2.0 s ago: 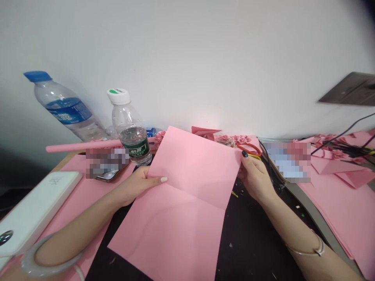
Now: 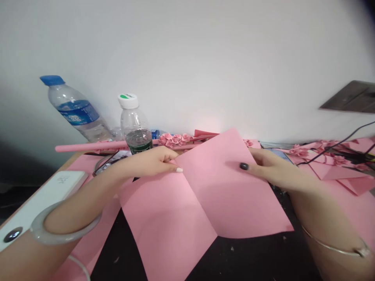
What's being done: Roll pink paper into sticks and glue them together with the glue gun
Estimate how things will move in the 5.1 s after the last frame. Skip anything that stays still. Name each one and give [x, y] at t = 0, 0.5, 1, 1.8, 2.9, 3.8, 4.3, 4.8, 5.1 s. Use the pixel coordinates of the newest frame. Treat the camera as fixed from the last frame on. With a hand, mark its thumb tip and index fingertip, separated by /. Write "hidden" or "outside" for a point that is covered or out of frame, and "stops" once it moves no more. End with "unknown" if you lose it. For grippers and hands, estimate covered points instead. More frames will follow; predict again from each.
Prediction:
pink paper sheet: [199, 203] [194, 220] [188, 222] [184, 228] [181, 231] [186, 224] [212, 200] [203, 182] [218, 202]
left hand: [183, 169]/[173, 173] [174, 164]/[182, 161] [179, 186]/[185, 177] [176, 187]/[181, 176] [175, 187]/[181, 174] [182, 189]/[183, 168] [182, 213]/[208, 201] [164, 205]/[185, 198] [170, 232]/[207, 231]
right hand: [238, 168]/[228, 164] [230, 175]/[223, 178] [227, 171]/[234, 180] [225, 175]/[227, 185] [226, 185]/[227, 191] [225, 182]/[233, 200] [242, 170]/[242, 177] [247, 163]/[239, 154] [246, 164]/[231, 145]

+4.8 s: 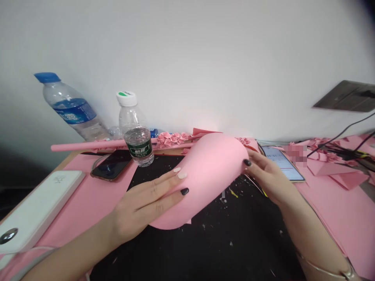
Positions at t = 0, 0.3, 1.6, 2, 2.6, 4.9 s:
pink paper sheet: [202, 178] [217, 196] [193, 181] [200, 176] hidden hidden
left hand: [164, 201]/[185, 193] [171, 227]/[207, 223] unknown
right hand: [245, 159]/[236, 151] [243, 160]/[229, 142] [219, 154]/[220, 157] [213, 152]/[209, 164] [249, 136]/[243, 140] unknown

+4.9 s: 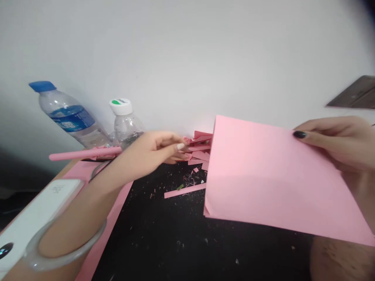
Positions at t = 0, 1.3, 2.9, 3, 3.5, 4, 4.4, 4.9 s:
pink paper sheet: hidden [247, 197] [205, 209] [205, 210] [193, 224] [188, 237] [184, 239] [182, 235]
left hand: [185, 147]/[189, 145] [195, 156]/[208, 148] [192, 171]/[180, 175] [191, 170]/[180, 174] [178, 169]/[173, 176] [170, 180]/[182, 177] [164, 197]/[180, 181] [169, 195]/[181, 182]

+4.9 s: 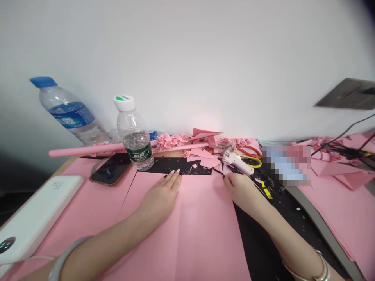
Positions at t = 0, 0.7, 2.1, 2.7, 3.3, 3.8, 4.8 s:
left hand: [169, 190]/[180, 178] [175, 189]/[181, 176] [178, 189]/[183, 176] stops
right hand: [227, 178]/[232, 188] [229, 179]/[231, 184] [227, 188]/[225, 193] [228, 190]/[227, 199] [226, 196]/[230, 208] [226, 183]/[234, 194] [228, 188]/[239, 202]

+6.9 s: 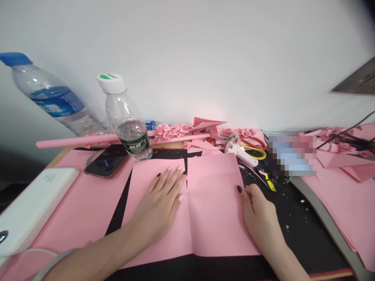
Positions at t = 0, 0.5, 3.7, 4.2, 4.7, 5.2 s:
pink paper sheet: [193, 208] [202, 206] [248, 200] [239, 204] [183, 199] [192, 183]
pink paper half sheet: hidden hidden hidden [73, 215] [77, 195] [77, 195]
right hand: [241, 190]/[244, 200] [245, 192]/[248, 201] [274, 190]/[275, 203] [268, 188]/[269, 202] [246, 167]/[245, 162] [246, 157]/[246, 152]

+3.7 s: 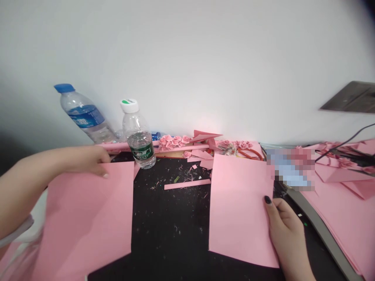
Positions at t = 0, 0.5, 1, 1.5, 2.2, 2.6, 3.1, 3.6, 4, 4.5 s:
pink paper sheet: [241, 209] [232, 211] [179, 202] [188, 189] [188, 199] [214, 194] [201, 220] [193, 225] stops
pink paper half sheet: hidden [85, 210] [90, 193] stops
small white glue gun: hidden hidden [233, 160] [237, 159] [233, 150] [231, 154] stops
narrow pink paper strip: [187, 184] [187, 184] hidden hidden hidden [178, 184] [186, 168] [185, 164] [181, 163] [181, 163]
right hand: [265, 199]/[267, 213] [257, 196]/[260, 211] [239, 176]/[239, 172] [242, 167]/[243, 163] [235, 162]/[234, 150] [233, 161]/[236, 165] [212, 181]/[221, 187] [209, 181]/[200, 178] [213, 179]/[205, 177] [205, 183]/[200, 172]

